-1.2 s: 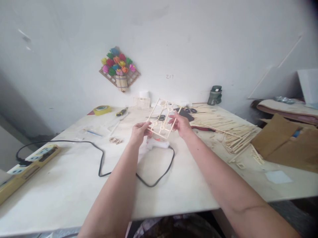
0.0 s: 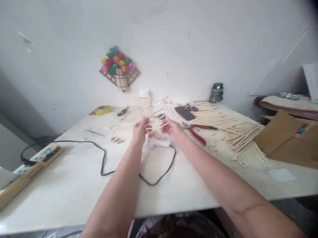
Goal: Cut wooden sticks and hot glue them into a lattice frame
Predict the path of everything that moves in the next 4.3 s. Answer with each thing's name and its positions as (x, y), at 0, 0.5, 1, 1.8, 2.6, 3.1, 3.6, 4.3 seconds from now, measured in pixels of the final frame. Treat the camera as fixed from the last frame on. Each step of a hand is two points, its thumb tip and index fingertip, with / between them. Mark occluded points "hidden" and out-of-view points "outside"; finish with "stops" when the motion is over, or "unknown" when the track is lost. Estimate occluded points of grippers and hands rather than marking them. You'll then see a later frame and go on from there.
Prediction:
wooden stick lattice frame: (157, 116) (154, 117) (148, 116) (140, 114) (142, 115) (144, 115) (149, 115) (150, 116)
white hot glue gun with black cord: (156, 142) (156, 142) (156, 142) (156, 142) (168, 122) (174, 116) (170, 116) (169, 117)
left hand: (145, 117)/(149, 120) (146, 119)/(147, 121) (140, 118)/(141, 120) (134, 117)/(135, 120) (136, 117)/(138, 120) (138, 118)/(139, 120) (141, 118)/(142, 120) (141, 118)/(142, 120)
right hand: (167, 118)/(164, 122) (164, 119)/(161, 124) (157, 143)/(159, 133) (161, 135)/(164, 132) (166, 131)/(166, 127) (172, 126)/(172, 128) (166, 120)/(166, 127) (165, 121)/(167, 127)

